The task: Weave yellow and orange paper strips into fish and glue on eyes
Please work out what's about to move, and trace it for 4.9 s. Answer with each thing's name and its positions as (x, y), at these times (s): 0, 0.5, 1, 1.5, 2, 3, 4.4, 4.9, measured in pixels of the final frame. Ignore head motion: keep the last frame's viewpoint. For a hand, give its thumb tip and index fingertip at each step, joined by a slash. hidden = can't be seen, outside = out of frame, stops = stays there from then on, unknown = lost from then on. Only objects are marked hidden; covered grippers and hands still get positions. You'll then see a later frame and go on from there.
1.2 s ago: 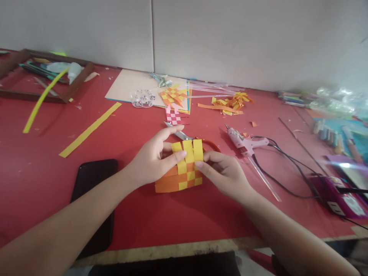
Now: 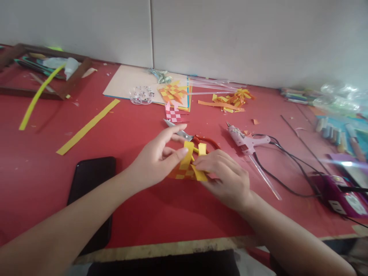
yellow and orange woven paper piece: (189, 166) (188, 163) (187, 166) (186, 164) (195, 159) (192, 166) (188, 172) (185, 161)
left hand: (186, 148)/(185, 124) (196, 166)/(188, 142) (193, 161)/(189, 141) (194, 155)/(185, 136) (198, 162)/(190, 138) (194, 172)/(190, 150) (195, 167)/(192, 160) (186, 150)/(184, 149)
right hand: (201, 167)/(195, 171) (201, 160)/(201, 159) (201, 165)/(195, 163) (211, 173)/(195, 160) (199, 157)/(196, 154) (193, 168)/(196, 174) (198, 161)/(197, 167) (210, 156)/(205, 147)

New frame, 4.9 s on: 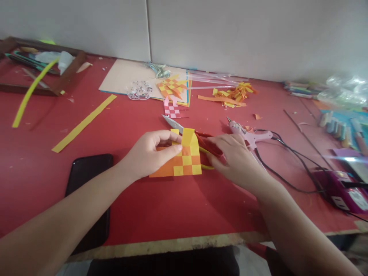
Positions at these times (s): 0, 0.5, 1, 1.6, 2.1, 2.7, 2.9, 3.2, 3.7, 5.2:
yellow and orange woven paper piece: (184, 157) (178, 144) (172, 138) (172, 149) (171, 122) (157, 124) (156, 124) (158, 124) (160, 125) (165, 133)
scissors with red and yellow handles: (199, 140) (209, 138) (230, 135) (223, 146) (222, 147) (215, 150) (215, 149) (214, 152) (217, 161) (217, 164)
left hand: (185, 146)/(183, 145) (178, 140)/(167, 119) (176, 133)/(149, 116) (177, 142)/(161, 121) (162, 119)/(149, 103) (171, 127)/(169, 127) (170, 128)/(170, 125) (172, 129)/(170, 129) (176, 131)/(176, 127) (183, 141)/(180, 135)
right hand: (210, 153)/(205, 143) (223, 158)/(222, 150) (220, 144)/(232, 145) (216, 151)/(229, 143) (209, 155)/(228, 156) (202, 160)/(226, 159) (203, 157)/(226, 156) (200, 162)/(227, 161) (208, 175)/(224, 174) (214, 181)/(220, 176)

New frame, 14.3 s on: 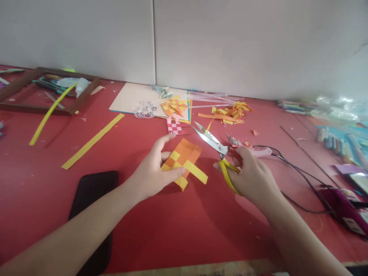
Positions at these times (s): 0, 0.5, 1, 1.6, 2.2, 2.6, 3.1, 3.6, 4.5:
yellow and orange woven paper piece: (181, 161) (183, 162) (189, 172) (189, 168) (197, 176) (207, 175) (209, 184) (198, 187) (193, 188)
scissors with red and yellow handles: (224, 152) (230, 155) (236, 150) (217, 158) (217, 163) stops
right hand: (218, 162)/(230, 156) (228, 161)/(236, 158) (232, 159)/(243, 160) (220, 168)/(229, 170) (219, 174)/(213, 166) (240, 191)/(225, 197) (210, 184)/(211, 182) (220, 167)/(211, 168) (206, 181)/(202, 188)

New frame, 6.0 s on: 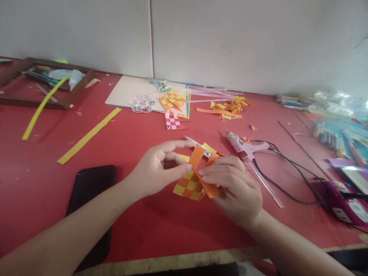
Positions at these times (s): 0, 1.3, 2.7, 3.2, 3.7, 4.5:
yellow and orange woven paper piece: (194, 179) (175, 150) (179, 154) (183, 158) (184, 160) (186, 165)
scissors with red and yellow handles: (208, 156) (214, 159) (219, 158) (219, 161) stops
left hand: (192, 166)/(194, 144) (171, 139)/(168, 141) (182, 148)/(171, 146) (183, 156)/(171, 149) (184, 161)/(172, 152) (184, 164)/(172, 155)
right hand: (206, 175)/(203, 182) (226, 172)/(228, 168) (218, 167)/(224, 151) (218, 169)/(224, 153) (221, 168)/(225, 154) (218, 169)/(225, 156)

